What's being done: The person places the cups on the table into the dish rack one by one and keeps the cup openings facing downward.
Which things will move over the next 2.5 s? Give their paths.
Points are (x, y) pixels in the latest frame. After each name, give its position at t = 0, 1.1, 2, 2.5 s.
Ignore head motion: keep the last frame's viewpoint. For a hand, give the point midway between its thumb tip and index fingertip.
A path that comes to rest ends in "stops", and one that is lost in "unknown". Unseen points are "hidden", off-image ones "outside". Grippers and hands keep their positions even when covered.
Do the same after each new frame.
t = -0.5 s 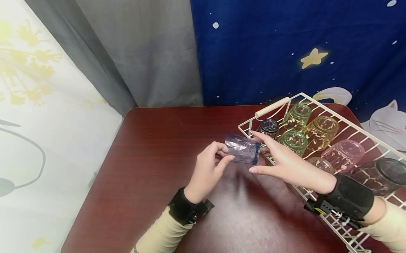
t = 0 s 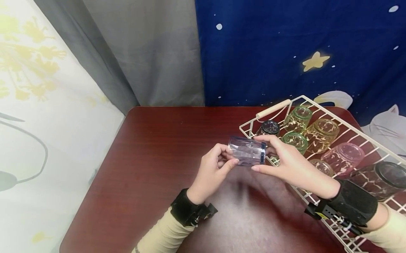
translucent blue glass cup: (247, 152) (297, 147) (346, 178) (360, 190)
left hand: (238, 157) (223, 154) (198, 164) (196, 166)
right hand: (257, 153) (305, 141) (355, 169) (374, 185)

